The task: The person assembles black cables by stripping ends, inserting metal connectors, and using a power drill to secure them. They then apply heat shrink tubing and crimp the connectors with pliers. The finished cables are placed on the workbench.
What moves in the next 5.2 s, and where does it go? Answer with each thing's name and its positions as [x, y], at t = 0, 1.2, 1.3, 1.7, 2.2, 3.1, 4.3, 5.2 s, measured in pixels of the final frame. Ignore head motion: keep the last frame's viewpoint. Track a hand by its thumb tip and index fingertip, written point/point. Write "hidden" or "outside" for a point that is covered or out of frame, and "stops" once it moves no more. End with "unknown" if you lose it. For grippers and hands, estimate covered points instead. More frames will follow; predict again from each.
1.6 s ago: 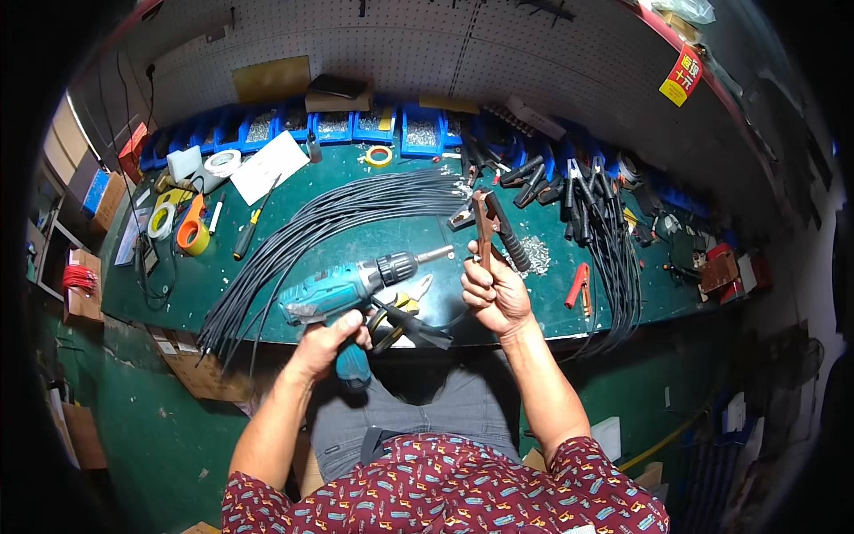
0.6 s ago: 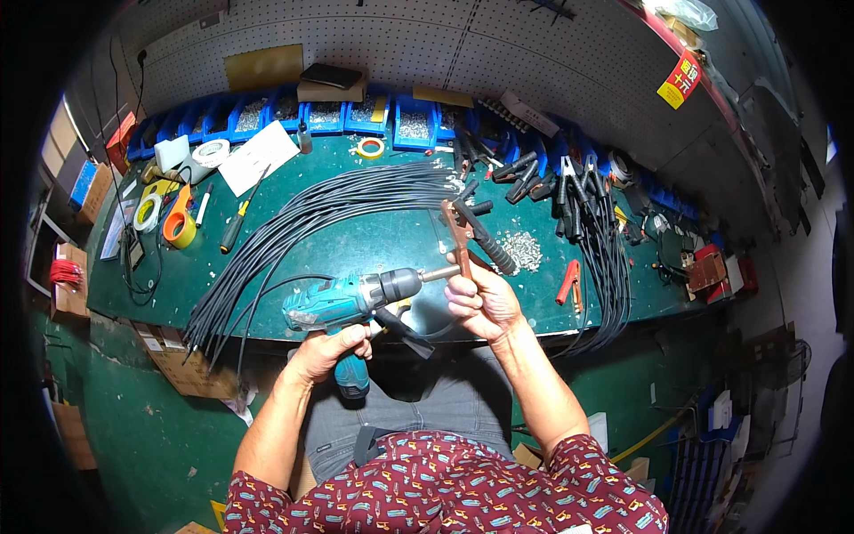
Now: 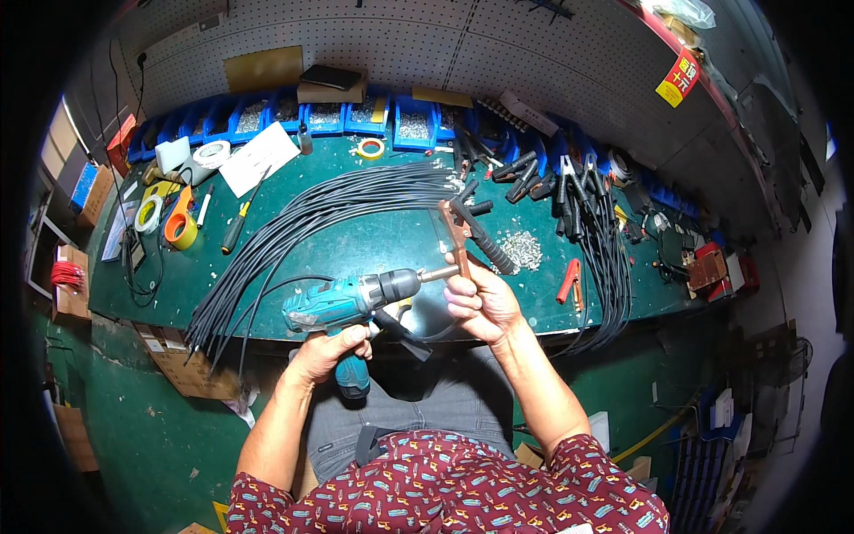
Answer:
teal cordless drill: [342, 302] [337, 307] [338, 307] [337, 313] [341, 328] [336, 328] [355, 244] [362, 249]
copper and black battery clamp: [464, 236] [460, 240] [460, 240] [454, 244] [459, 248] [453, 247] [527, 251] [548, 251]
black cable with ring terminal: [274, 287] [275, 288] [276, 287] [279, 286] [263, 296] [281, 289] [454, 322] [300, 302]
black clamp handle sleeve: [404, 334] [405, 336] [407, 338] [412, 339] [394, 351] [424, 347] [444, 338] [459, 324]
left hand: [362, 331]/[369, 332] [356, 333]/[367, 335] [354, 334]/[366, 338] [354, 339]/[363, 346] [359, 355]/[363, 329] [367, 352]/[360, 332] [343, 268]/[347, 233] [417, 335]/[417, 311]
right hand: [468, 259]/[448, 256] [463, 264]/[443, 263] [463, 265]/[442, 262] [458, 270]/[439, 268] [465, 271]/[447, 275] [460, 269]/[431, 265] [523, 259]/[503, 248] [532, 258]/[536, 251]

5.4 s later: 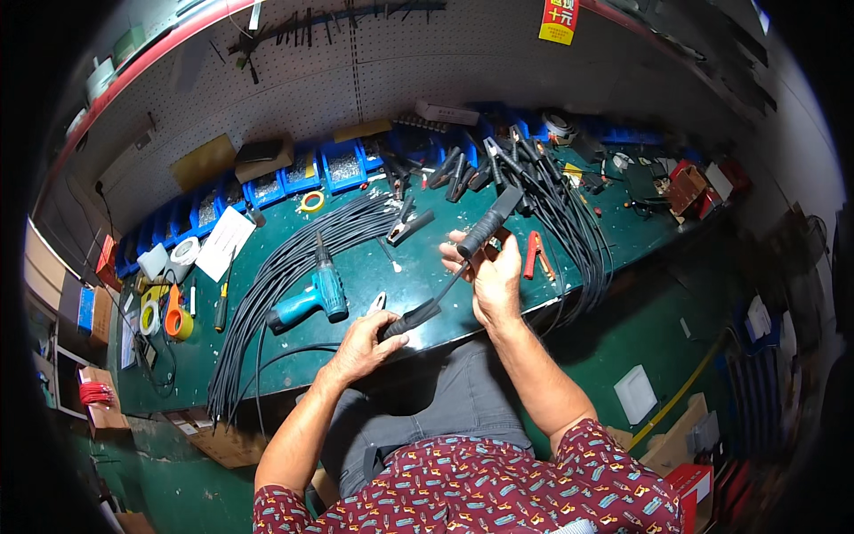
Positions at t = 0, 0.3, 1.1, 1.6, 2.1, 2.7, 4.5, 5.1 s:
copper and black battery clamp: [488, 226] [517, 230] [520, 262] [516, 271] [512, 265] [480, 275] [456, 289] [457, 291]
black cable with ring terminal: [278, 356] [282, 361] [280, 360] [273, 363] [272, 360] [284, 339] [274, 335] [274, 335]
black clamp handle sleeve: [412, 318] [430, 306] [455, 302] [345, 338] stops
yellow-handled pliers: [378, 306] [378, 306] [378, 306] [372, 323] [337, 233] [388, 329] [416, 335] [413, 336]
left hand: [405, 341]/[397, 324] [425, 326]/[413, 315] [452, 321]/[447, 294] [380, 341]/[356, 323] [350, 244]/[333, 222] [408, 362]/[399, 338] [431, 370]/[432, 331] [427, 367]/[429, 341]
right hand: [469, 239]/[480, 226] [490, 264]/[492, 218] [529, 240]/[509, 251] [542, 243]/[512, 252] [530, 241]/[513, 246] [506, 252]/[474, 264] [481, 273]/[449, 285] [484, 278]/[454, 286]

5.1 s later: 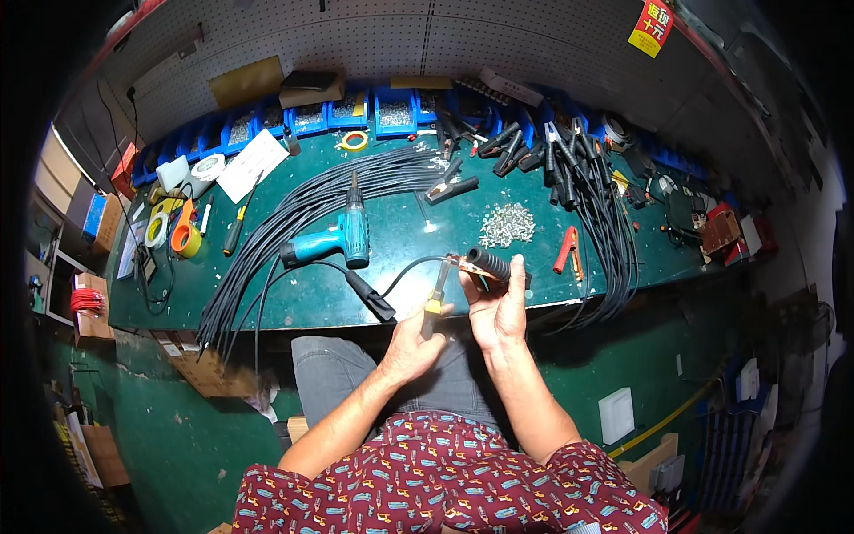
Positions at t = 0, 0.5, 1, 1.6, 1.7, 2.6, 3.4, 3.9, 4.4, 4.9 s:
copper and black battery clamp: [490, 267] [488, 266] [482, 274] [496, 281] [496, 281] [489, 286] [487, 288] [502, 260] [524, 259] [537, 264]
black clamp handle sleeve: [371, 296] [371, 296] [371, 296] [371, 296] [371, 296] [371, 296] [371, 296] [371, 296] [388, 286] [403, 284]
yellow-handled pliers: [435, 303] [438, 304] [435, 304] [435, 307] [433, 307] [426, 309] [429, 310] [449, 306] [480, 259] [480, 259]
left hand: [438, 337]/[447, 311] [441, 337]/[449, 303] [438, 332]/[442, 318] [441, 354]/[456, 314] [441, 353]/[454, 313] [434, 349]/[441, 334] [439, 351]/[449, 315] [455, 334]/[458, 322] [390, 291]/[393, 267] [408, 303]/[413, 277]
right hand: [520, 261]/[488, 261] [522, 259]/[483, 258] [513, 266]/[485, 264] [510, 280]/[497, 259] [507, 285]/[496, 259] [504, 287]/[487, 263] [494, 293]/[484, 264] [526, 251]/[506, 246] [540, 247]/[532, 239] [552, 246]/[547, 224]

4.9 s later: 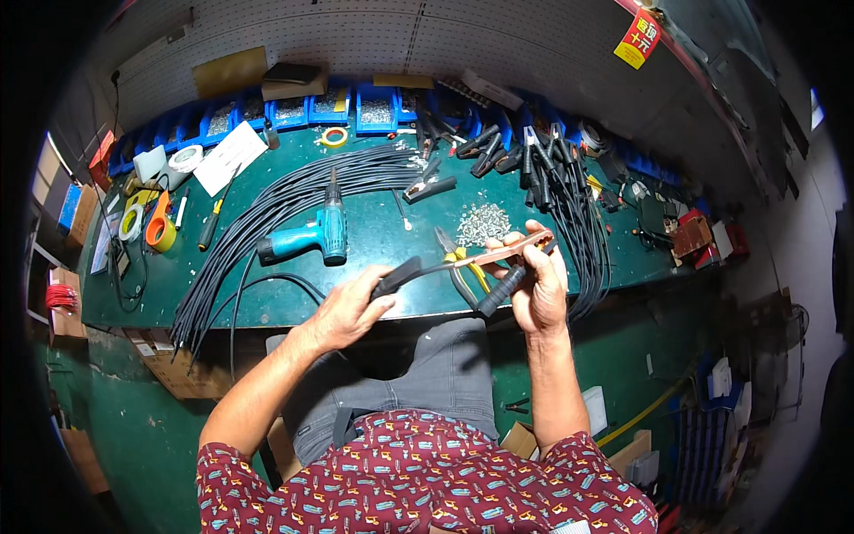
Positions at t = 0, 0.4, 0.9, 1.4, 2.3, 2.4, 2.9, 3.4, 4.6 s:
copper and black battery clamp: [518, 262] [495, 267] [480, 274] [486, 314] [464, 320] [467, 325] [409, 131] [358, 103] hidden
black cable with ring terminal: [260, 279] [255, 283] [257, 281] [276, 280] [294, 275] [299, 272] [409, 299] [589, 223] hidden
black clamp handle sleeve: [398, 276] [443, 282] [461, 273] [505, 311] [548, 314] [541, 293] [498, 182] [419, 126] hidden
left hand: [388, 300]/[393, 274] [437, 300]/[436, 293] [450, 298]/[449, 291] [452, 343]/[452, 307] [456, 330]/[451, 318] [452, 319]/[448, 311] [353, 125]/[413, 143] [330, 95]/[360, 105] [416, 248]/[416, 240]
right hand: [533, 244]/[528, 224] [515, 239]/[501, 227] [497, 256]/[479, 238] [517, 226]/[469, 271] [519, 246]/[475, 293] [520, 243]/[472, 273] [334, 350]/[321, 331] [611, 296]/[591, 295] [469, 220]/[466, 202]

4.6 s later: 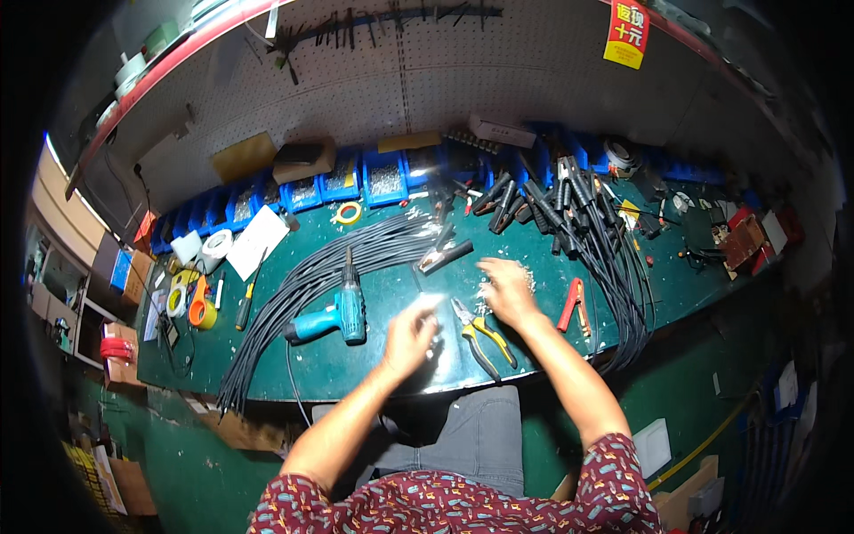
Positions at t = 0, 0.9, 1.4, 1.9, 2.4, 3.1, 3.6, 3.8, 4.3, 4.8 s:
copper and black battery clamp: [442, 254] [395, 375] [383, 393] [353, 337] [400, 361] stops
black clamp handle sleeve: [454, 254] [413, 359] [416, 363] [446, 380] [447, 349] [446, 353] [419, 351] [447, 337] [444, 395] [514, 337]
black cable with ring terminal: hidden hidden hidden hidden [302, 283] [296, 267] [302, 352] [316, 414] [320, 440] [332, 441]
left hand: [434, 322]/[434, 313] [401, 381]/[407, 372] [393, 378]/[399, 378] [360, 305]/[368, 315] [324, 283]/[320, 271] [303, 264]/[295, 270] [337, 330]/[331, 327] [374, 414]/[367, 409] [415, 351]/[423, 350] [450, 412]/[454, 408]
right hand: [492, 283]/[486, 265] [406, 367]/[408, 367] [402, 377]/[406, 373] [436, 375]/[434, 382] [431, 359]/[438, 355] [429, 360]/[437, 359] [406, 339]/[403, 340] [425, 332]/[426, 330] [424, 391]/[422, 383] [542, 311]/[511, 317]

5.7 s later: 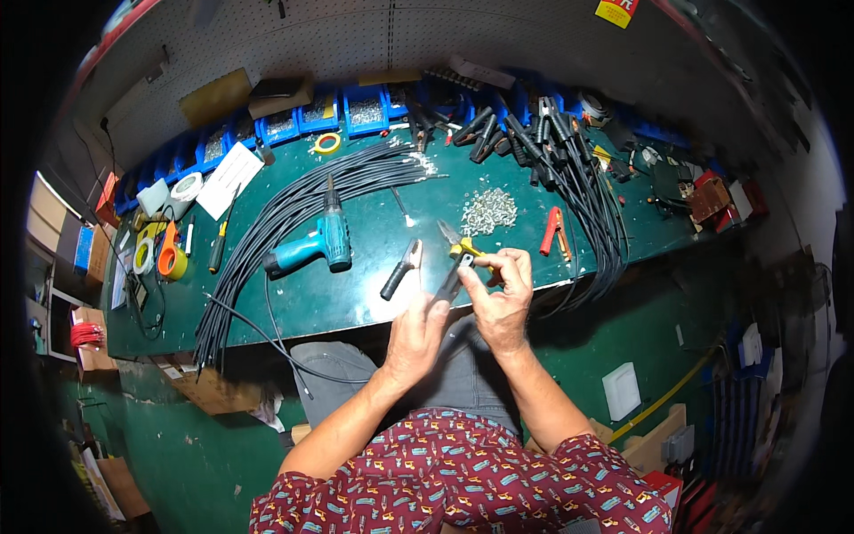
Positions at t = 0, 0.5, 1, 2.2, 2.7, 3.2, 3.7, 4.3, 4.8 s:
black clamp handle sleeve: [451, 282] [451, 288] [420, 369] [426, 365] [424, 365] [422, 365] [419, 365] [420, 368] hidden
black cable with ring terminal: [320, 375] [318, 373] [319, 372] [321, 373] [314, 368] [311, 367] stops
left hand: [446, 303]/[436, 312] [454, 324]/[437, 313] [426, 298]/[435, 298] [415, 300]/[421, 295] [398, 295]/[411, 305] [409, 293]/[424, 303] [423, 295]/[435, 291] [428, 295]/[440, 300] [435, 298]/[450, 295]
right hand: [463, 273]/[478, 260] [468, 265]/[469, 269] [438, 272]/[434, 268] [423, 268]/[428, 261] [490, 237]/[497, 234] [480, 238]/[483, 237] [435, 286]/[434, 284] [444, 286]/[440, 286] [451, 287]/[445, 287]

